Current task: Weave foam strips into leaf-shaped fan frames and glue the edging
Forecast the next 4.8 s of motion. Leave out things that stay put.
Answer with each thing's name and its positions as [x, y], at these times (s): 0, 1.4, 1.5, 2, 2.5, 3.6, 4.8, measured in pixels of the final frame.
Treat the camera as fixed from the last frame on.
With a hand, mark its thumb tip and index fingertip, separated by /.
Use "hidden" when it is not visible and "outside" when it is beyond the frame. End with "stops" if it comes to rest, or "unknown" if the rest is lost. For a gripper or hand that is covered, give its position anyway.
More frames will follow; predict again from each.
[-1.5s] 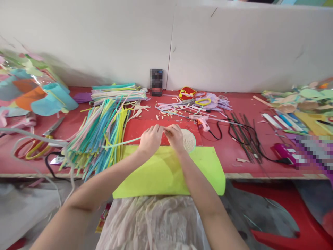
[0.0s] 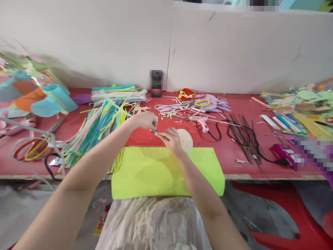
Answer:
mint green fuzzy strip: [140, 122] [155, 131] [155, 131] [133, 122] [133, 143] [151, 131] [156, 130]

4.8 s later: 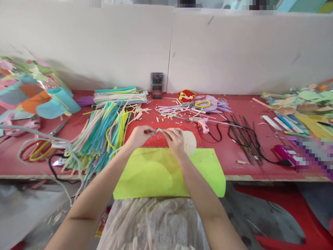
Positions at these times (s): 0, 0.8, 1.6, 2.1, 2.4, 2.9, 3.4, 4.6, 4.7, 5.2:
mint green fuzzy strip: [156, 131] [138, 123] [132, 145] [151, 135] [140, 117] [135, 138] [155, 130] [131, 114] [133, 114] [135, 143]
left hand: [154, 133]/[155, 134] [151, 130]/[151, 131] [154, 134]/[155, 136] [148, 132]/[149, 134] [149, 132]/[150, 132] [154, 129]/[157, 129] [152, 133]/[154, 132] [148, 126]/[149, 129] [149, 124]/[152, 127] [157, 134]/[159, 128]
right hand: [165, 134]/[162, 131] [159, 140]/[156, 138] [166, 134]/[163, 131] [162, 138]/[159, 135] [159, 139]/[156, 137] [166, 133]/[163, 130] [166, 134]/[163, 131] [163, 138]/[158, 136] [163, 137]/[159, 134] [169, 134]/[166, 129]

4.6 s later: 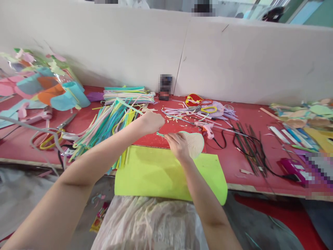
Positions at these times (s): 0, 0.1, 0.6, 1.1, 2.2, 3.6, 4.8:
cream leaf-shaped woven fan: [193, 144] [193, 145] [196, 146] [195, 144] [202, 146] [202, 140] [200, 147]
mint green fuzzy strip: [140, 112] [142, 113] [142, 141] [167, 130] [146, 128] [163, 139] [169, 130]
left hand: [156, 126]/[156, 129] [157, 124]/[159, 128] [163, 135]/[165, 129] [165, 134]/[164, 136] [163, 131]/[164, 132] [159, 134]/[160, 136] [167, 133]/[166, 135]
right hand: [168, 139]/[164, 136] [169, 138]/[165, 135] [175, 135]/[172, 131] [176, 137]/[174, 132] [177, 141]/[170, 136] [174, 143]/[167, 140] [177, 134]/[175, 133]

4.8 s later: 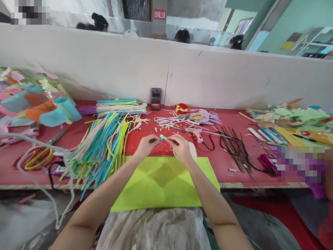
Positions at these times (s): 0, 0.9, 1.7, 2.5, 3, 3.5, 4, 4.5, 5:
cream leaf-shaped woven fan: [190, 151] [194, 144] [192, 149] [194, 150] [192, 152] [181, 150] [192, 148] [188, 152] [180, 151]
mint green fuzzy strip: [162, 138] [159, 145] [164, 140] [157, 149] [160, 139] [160, 147] [156, 152] [164, 135] [162, 137]
left hand: [160, 140]/[160, 142] [157, 141]/[157, 145] [164, 143]/[162, 146] [156, 145]/[154, 147] [160, 143]/[160, 145] [159, 148]/[158, 150] [157, 149]/[156, 149] [161, 139]/[162, 139] [162, 139]/[161, 142]
right hand: [169, 141]/[167, 140] [168, 146]/[162, 147] [171, 142]/[169, 142] [164, 151]/[159, 150] [167, 142]/[165, 141] [166, 148]/[164, 148] [165, 152]/[161, 152] [167, 138]/[165, 137] [167, 140]/[166, 139]

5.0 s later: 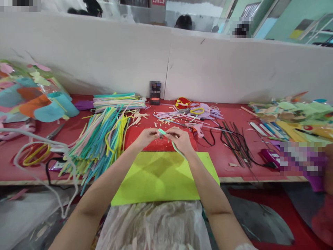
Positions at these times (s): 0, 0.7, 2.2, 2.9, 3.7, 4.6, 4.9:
cream leaf-shaped woven fan: [180, 147] [195, 138] [178, 151] [186, 147] [185, 156] [180, 157] [179, 156]
mint green fuzzy strip: [162, 132] [157, 145] [160, 134] [154, 153] hidden [162, 132] [162, 132]
left hand: [161, 135]/[161, 137] [157, 142]/[156, 145] [161, 137]/[160, 138] [155, 150]/[157, 153] [162, 138]/[163, 139] [160, 137]/[161, 136] [162, 137]/[162, 134]
right hand: [166, 135]/[165, 134] [165, 145]/[161, 146] [164, 138]/[164, 136] [161, 151]/[162, 151] [168, 139]/[170, 143] [168, 136]/[173, 143] [166, 136]/[174, 141]

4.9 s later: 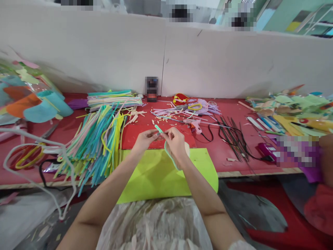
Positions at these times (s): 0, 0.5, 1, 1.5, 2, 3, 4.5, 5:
mint green fuzzy strip: [159, 129] [159, 130] [158, 129] [161, 130] [151, 149] [154, 147] [158, 134] [165, 121]
left hand: [159, 134]/[159, 131] [159, 135]/[157, 132] [158, 138]/[160, 137] [159, 136]/[159, 137] [152, 145]/[155, 146] [152, 142]/[153, 142] [159, 141]/[158, 141] [164, 127]/[161, 128]
right hand: [164, 133]/[171, 139] [163, 135]/[167, 135] [166, 136]/[164, 140] [164, 135]/[172, 137] [159, 151]/[166, 148] [155, 146]/[157, 146] [164, 138]/[172, 137] [168, 127]/[171, 129]

